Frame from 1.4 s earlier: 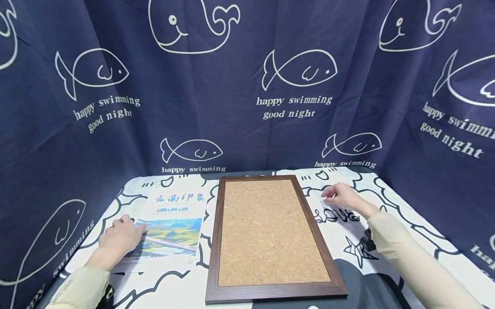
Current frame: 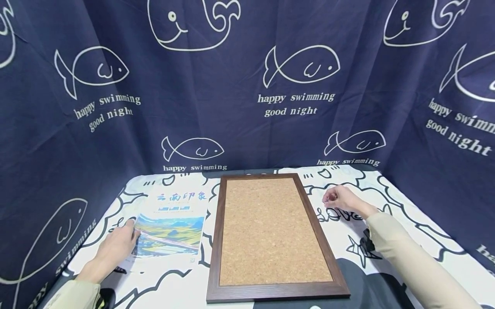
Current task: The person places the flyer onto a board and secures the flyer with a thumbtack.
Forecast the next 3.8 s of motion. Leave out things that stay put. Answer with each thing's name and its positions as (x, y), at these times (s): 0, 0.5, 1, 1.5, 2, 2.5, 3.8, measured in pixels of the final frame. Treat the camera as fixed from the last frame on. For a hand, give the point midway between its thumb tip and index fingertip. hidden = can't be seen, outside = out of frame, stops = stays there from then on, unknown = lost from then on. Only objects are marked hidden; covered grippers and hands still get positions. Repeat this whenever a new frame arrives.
white flyer with landscape picture: (169, 220) (170, 219) (171, 219) (171, 219) (171, 219) (174, 208) (240, 205)
left hand: (138, 230) (139, 228) (140, 229) (138, 226) (137, 226) (138, 217) (210, 212)

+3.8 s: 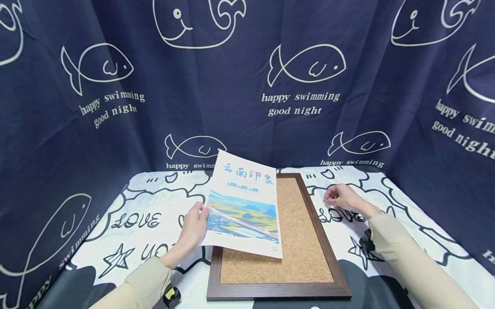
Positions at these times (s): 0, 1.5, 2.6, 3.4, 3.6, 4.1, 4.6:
white flyer with landscape picture: (242, 204) (266, 225) (269, 222) stops
small thumbtack: (325, 201) (314, 183) (268, 180) (264, 183) stops
left hand: (212, 210) (240, 221) unknown
right hand: (332, 203) (319, 185) (274, 180) (270, 184) stops

